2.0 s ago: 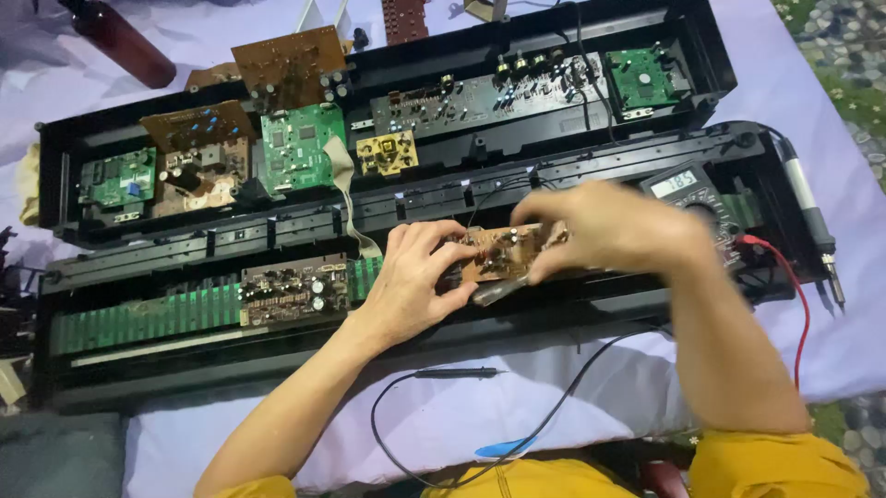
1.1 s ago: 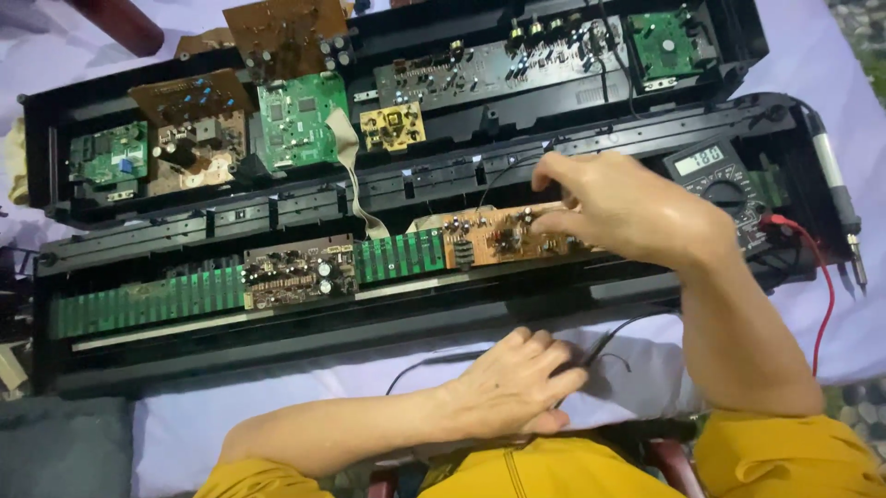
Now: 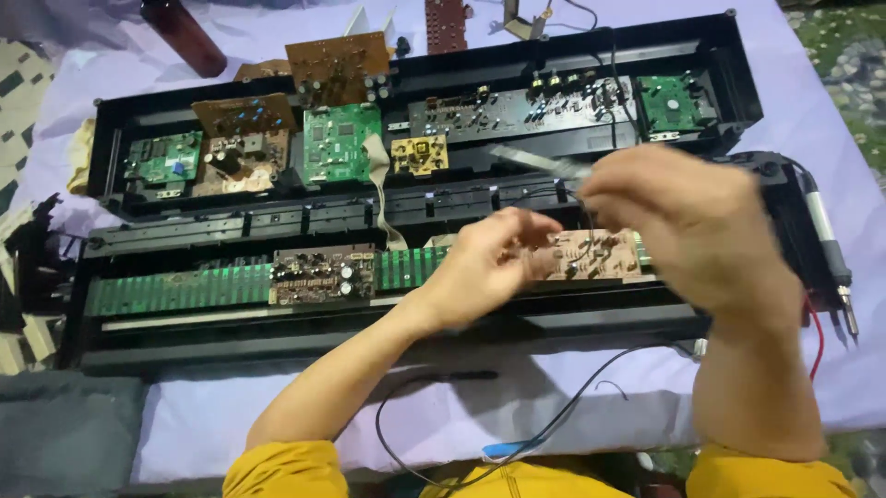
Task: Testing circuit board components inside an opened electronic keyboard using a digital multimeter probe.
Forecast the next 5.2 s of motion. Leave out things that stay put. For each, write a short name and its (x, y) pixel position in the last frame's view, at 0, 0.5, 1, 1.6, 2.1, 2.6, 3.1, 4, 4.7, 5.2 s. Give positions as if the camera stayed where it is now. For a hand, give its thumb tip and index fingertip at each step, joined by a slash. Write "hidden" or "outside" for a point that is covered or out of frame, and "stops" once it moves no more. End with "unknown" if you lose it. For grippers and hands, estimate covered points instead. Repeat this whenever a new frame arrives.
clear-handled screwdriver: (561, 169) (689, 141) (673, 186) (658, 192) (652, 196) (652, 196) (658, 199) (666, 193) (630, 225) (640, 216)
long tan circuit board with black wires: (568, 257) (581, 241) (585, 239) (593, 237) (561, 242) stops
left hand: (555, 258)/(558, 231) (533, 285)/(548, 234) (523, 286)/(539, 239) (525, 285)/(536, 243) stops
right hand: (588, 201)/(582, 193) (688, 130)/(699, 123) (685, 169)/(685, 171) (667, 165)/(667, 181) (662, 175)/(658, 184) (660, 162)/(660, 191) (668, 176)/(665, 159) (690, 163)/(673, 163) (648, 141)/(669, 204) (689, 124)/(658, 174)

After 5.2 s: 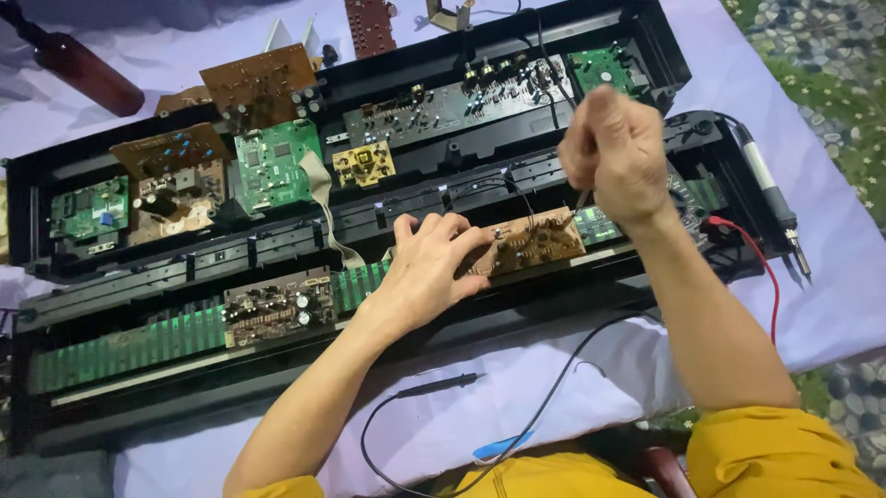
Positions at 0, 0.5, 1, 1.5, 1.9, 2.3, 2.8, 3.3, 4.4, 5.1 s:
clear-handled screwdriver: (583, 196) (582, 196) (579, 196) (585, 175) (588, 171) (588, 179) (571, 186) (564, 204) (576, 192) (572, 175)
left hand: (487, 284)/(489, 241) (494, 294)/(489, 235) (598, 405)/(598, 399) (582, 400)/(586, 384) (582, 399)/(586, 384) (579, 400)/(578, 384) (579, 396)/(575, 384) (582, 397)/(580, 387) stops
right hand: (607, 101)/(589, 154) (611, 93)/(585, 129) (610, 100)/(588, 142) (574, 132)/(586, 133) (580, 143)/(587, 121) (585, 150)/(579, 139) (557, 164)/(546, 151) (567, 123)/(571, 172) (614, 90)/(585, 148) (563, 135)/(544, 140)

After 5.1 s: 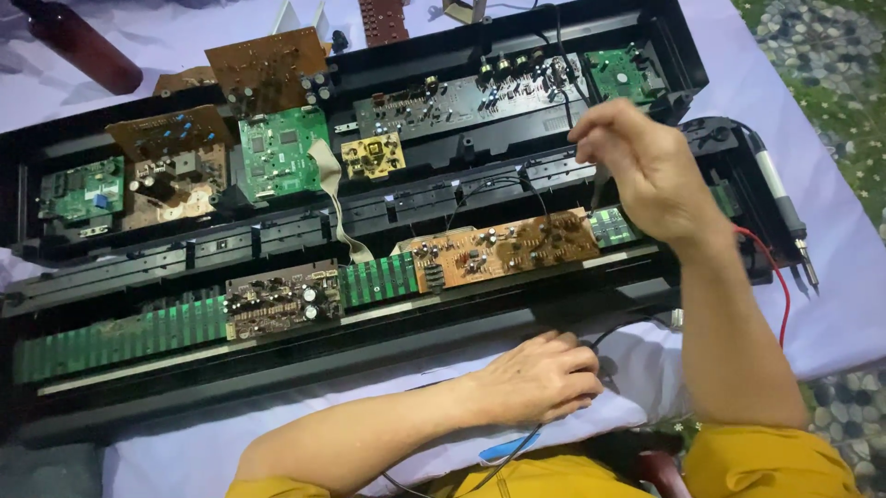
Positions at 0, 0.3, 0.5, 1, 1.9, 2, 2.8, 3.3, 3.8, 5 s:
clear-handled screwdriver: (602, 177) (611, 183) (616, 172) (623, 170) (617, 186) (618, 174) (615, 183) (617, 182) (617, 182) (638, 216)
right hand: (595, 136)/(575, 139) (608, 166)/(600, 151) (608, 141)/(607, 116) (618, 141)/(641, 148) (627, 164)/(614, 170) (619, 139)/(625, 143) (625, 168)/(596, 124) (630, 166)/(601, 127) (631, 167)/(601, 125) (673, 152)/(670, 149)

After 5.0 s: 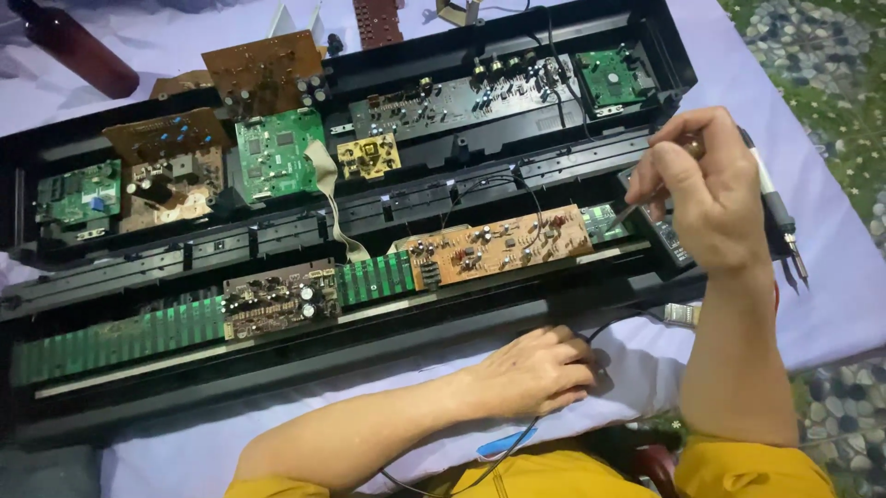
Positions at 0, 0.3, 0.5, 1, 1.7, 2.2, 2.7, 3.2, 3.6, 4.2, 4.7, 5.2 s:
clear-handled screwdriver: (630, 209) (616, 210) (617, 211) (616, 211) (611, 213) (593, 234) (615, 194) (620, 199) (617, 198) (602, 219) (611, 182) (618, 205)
right hand: (662, 145)/(659, 143) (645, 159)/(640, 148) (645, 160)/(641, 149) (646, 163)/(640, 150) (643, 148)/(624, 186) (621, 174)/(640, 216) (607, 152)/(621, 144) (643, 150)/(623, 147) (643, 119)/(616, 146) (660, 129)/(617, 173) (610, 151)/(622, 114) (639, 166)/(631, 153)

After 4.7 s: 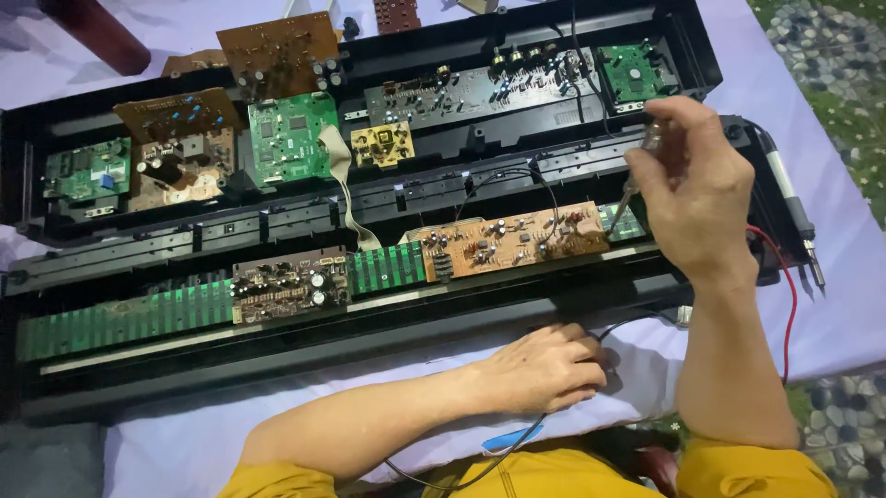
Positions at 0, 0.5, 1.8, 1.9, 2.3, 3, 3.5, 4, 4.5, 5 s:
clear-handled screwdriver: (634, 180) (639, 204) (652, 196) (649, 196) (655, 199) (662, 189) (661, 190) (651, 194) stops
left hand: (598, 393)/(600, 382) (592, 389)/(599, 382) (586, 389)/(602, 384) (585, 390)/(604, 384) (564, 300)/(568, 280) (494, 279)/(500, 218) stops
right hand: (634, 148)/(651, 110) (664, 164)/(656, 151) (661, 180)/(637, 162) (661, 187)/(634, 162) (672, 185)/(637, 142) (679, 179)/(661, 132) (676, 159)/(668, 139) (652, 172)/(649, 161) (656, 169)/(657, 143) (656, 176)/(664, 167)

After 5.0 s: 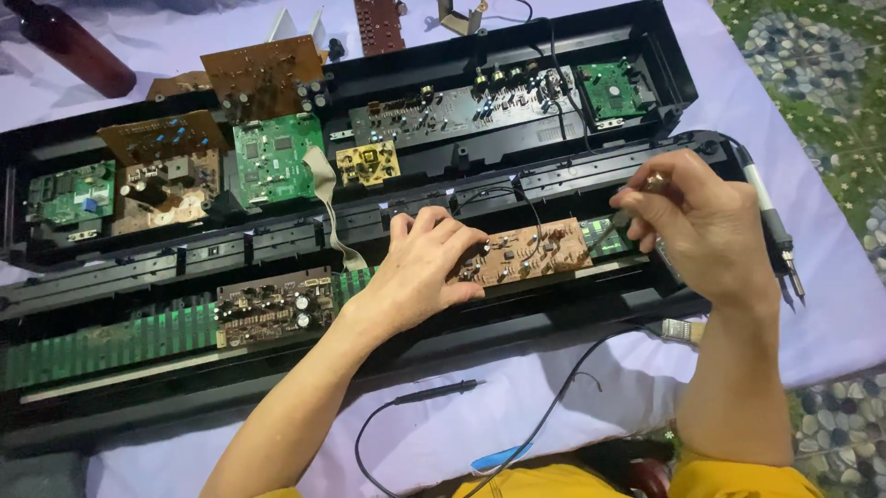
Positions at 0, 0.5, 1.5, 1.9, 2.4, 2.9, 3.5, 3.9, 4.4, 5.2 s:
clear-handled screwdriver: (622, 217) (621, 218) (629, 217) (640, 198) (631, 195) (630, 196) (601, 204) (587, 219) stops
right hand: (629, 196)/(637, 187) (635, 199)/(629, 190) (647, 192)/(642, 183) (668, 164)/(674, 159) (652, 166)/(654, 162) (652, 165)/(638, 171) (638, 130)/(625, 134) (606, 153)/(631, 190) (615, 145)/(596, 142) (628, 118)/(605, 181)

